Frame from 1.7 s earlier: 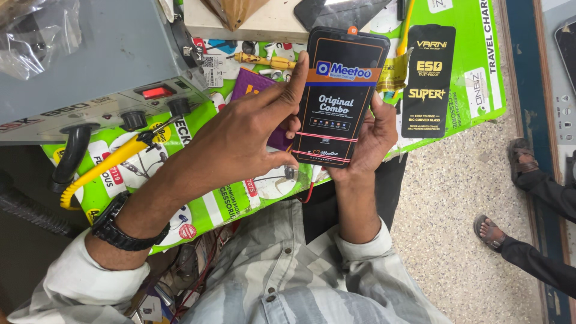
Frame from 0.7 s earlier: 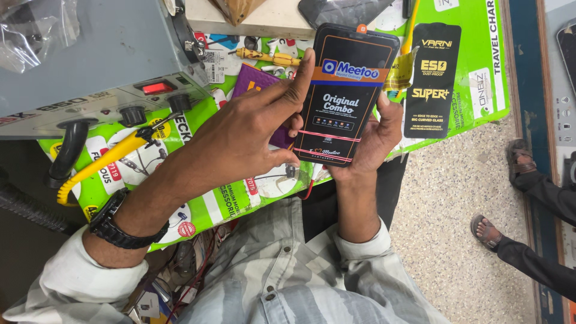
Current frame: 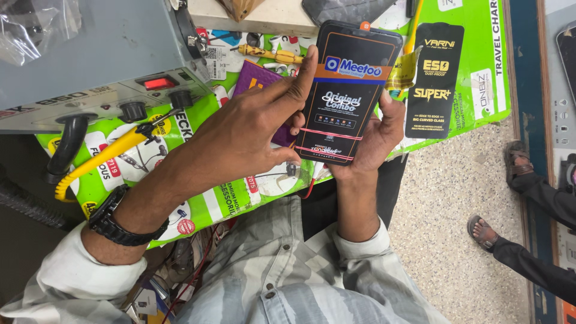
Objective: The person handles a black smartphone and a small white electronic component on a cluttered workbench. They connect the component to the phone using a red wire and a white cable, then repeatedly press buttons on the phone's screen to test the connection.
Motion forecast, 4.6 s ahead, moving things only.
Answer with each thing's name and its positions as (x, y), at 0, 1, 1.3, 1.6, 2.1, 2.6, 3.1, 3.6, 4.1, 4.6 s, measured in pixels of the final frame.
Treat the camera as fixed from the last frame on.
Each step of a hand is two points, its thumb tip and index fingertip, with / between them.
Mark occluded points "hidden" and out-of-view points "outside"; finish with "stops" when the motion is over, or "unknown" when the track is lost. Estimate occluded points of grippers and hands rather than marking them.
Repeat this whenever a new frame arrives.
black smartphone with printed screen film: (347, 94) (340, 90) (340, 92) (340, 92) (341, 92) (347, 96) (366, 96) (379, 103) (378, 106) (349, 84)
red cable with white plug: (312, 184) (316, 181) (321, 181) (324, 182) (323, 181) (320, 190) (320, 187) (321, 197) (313, 191) (313, 174)
left hand: (296, 164)/(313, 46) (296, 156)/(309, 38) (299, 160)/(321, 39) (304, 165)/(326, 42) (303, 166)/(326, 45) (324, 159)/(322, 27) (318, 128)/(309, 34) (307, 124)/(305, 49) (307, 126)/(310, 57) (317, 150)/(321, 57)
right hand: (390, 95)/(341, 75) (383, 98)/(344, 76) (383, 94)/(344, 75) (385, 92)/(352, 73) (387, 93)/(350, 75) (397, 89)/(343, 69) (410, 94)/(356, 66) (411, 100)/(375, 76) (417, 113)/(370, 80) (390, 98)/(346, 69)

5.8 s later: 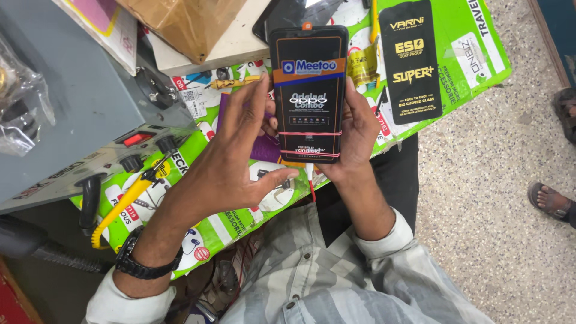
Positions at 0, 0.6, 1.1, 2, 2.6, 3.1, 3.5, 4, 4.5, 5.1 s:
black smartphone with printed screen film: (309, 95) (315, 97) (276, 140) (268, 149) (286, 117) (285, 119) (265, 124) (259, 133) stops
red cable with white plug: (311, 185) (313, 188) (318, 212) (310, 215) (303, 204) (297, 206) (285, 205) (268, 215) (269, 219) (272, 219)
left hand: (295, 178)/(265, 76) (296, 174)/(272, 79) (179, 92)/(270, 83) (178, 90)/(259, 84) (262, 125)/(228, 57) (260, 127)/(217, 50) (276, 140)/(204, 50) (288, 169)/(206, 61) (282, 172)/(217, 60) (282, 170)/(222, 61)
right hand: (352, 86)/(315, 78) (360, 86)/(332, 71) (333, 93)/(278, 113) (317, 103)/(281, 111) (330, 95)/(301, 91) (332, 102)/(299, 92) (305, 130)/(269, 100) (284, 154)/(266, 90) (282, 162)/(266, 95) (284, 159)/(271, 97)

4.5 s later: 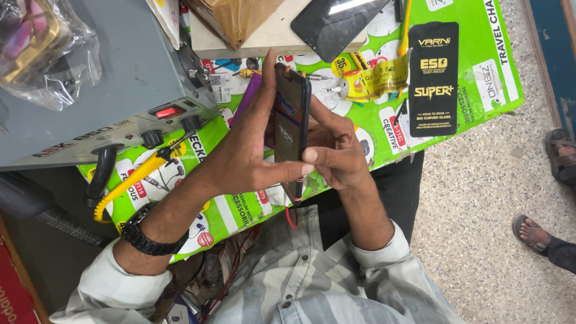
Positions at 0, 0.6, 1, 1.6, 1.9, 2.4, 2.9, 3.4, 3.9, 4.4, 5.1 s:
black smartphone with printed screen film: (292, 131) (292, 131) (293, 130) (292, 131) (294, 127) (308, 119) (311, 121) stops
red cable with white plug: (288, 212) (291, 213) (293, 212) (292, 212) (296, 207) (315, 198) stops
left hand: (307, 169)/(263, 51) (308, 167)/(267, 53) (308, 166)/(265, 53) (309, 167)/(262, 54) (313, 162)/(258, 49) (311, 147)/(262, 47) (310, 150)/(267, 50) stops
right hand: (307, 159)/(298, 92) (307, 157)/(302, 95) (309, 156)/(302, 95) (309, 156)/(301, 95) (324, 145)/(299, 96) (348, 116)/(310, 100) (351, 117)/(311, 97) (348, 116)/(312, 96) (351, 121)/(309, 100) (354, 116)/(324, 92) (353, 115)/(325, 98)

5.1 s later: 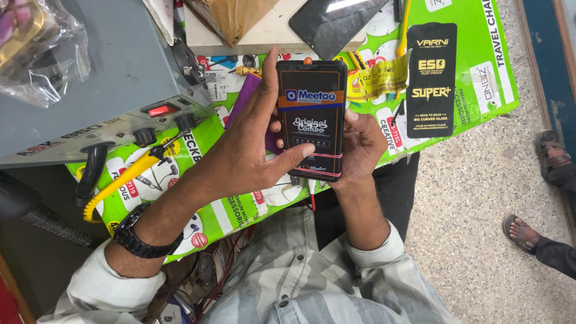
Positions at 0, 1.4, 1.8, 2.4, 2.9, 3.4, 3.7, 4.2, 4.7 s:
right hand: (353, 112)/(325, 95) (354, 124)/(313, 101) (356, 115)/(333, 90) (357, 108)/(332, 95) (362, 102)/(340, 94) (358, 101)/(330, 90) (365, 95)/(330, 83) (362, 99)/(327, 86) (359, 105)/(339, 97)

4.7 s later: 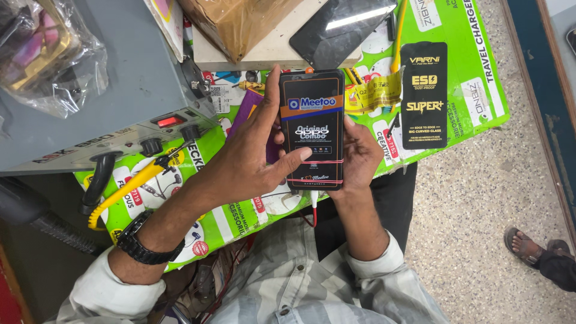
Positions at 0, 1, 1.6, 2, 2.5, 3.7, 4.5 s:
left hand: (307, 156)/(271, 65) (309, 157)/(271, 65) (308, 155)/(272, 66) (308, 156)/(271, 67) (307, 156)/(271, 66) (307, 156)/(271, 67) (280, 176)/(272, 70)
right hand: (353, 119)/(335, 112) (353, 118)/(322, 105) stops

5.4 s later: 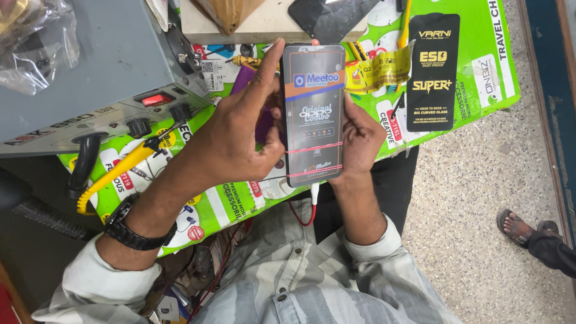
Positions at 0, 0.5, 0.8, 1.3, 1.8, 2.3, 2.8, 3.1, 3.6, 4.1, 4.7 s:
black smartphone with printed screen film: (314, 115) (343, 91) (353, 89) (351, 90) (349, 90) (327, 98) (324, 95) (318, 92) (318, 93) (318, 95) (311, 77)
red cable with white plug: (314, 209) (309, 190) (306, 181) (306, 184) (306, 184) (307, 192) (304, 188) (293, 194) (270, 199) (274, 199) (284, 190)
left hand: (281, 142)/(280, 39) (302, 168)/(295, 62) (303, 158)/(297, 126) (296, 151)/(294, 132) (295, 152)/(293, 132) (292, 148)/(301, 69) (297, 131)/(289, 63) (322, 172)/(277, 56) (313, 176)/(282, 49) (309, 181)/(281, 51) (313, 170)/(259, 37)
right hand: (356, 98)/(333, 81) (380, 91)/(353, 68) (389, 91)/(357, 62) (389, 92)/(363, 60) (388, 94)/(364, 62) (370, 96)/(346, 80) (378, 94)/(333, 77) (369, 109)/(322, 75) (318, 158)/(323, 75) (340, 135)/(331, 75) (331, 164)/(338, 67)

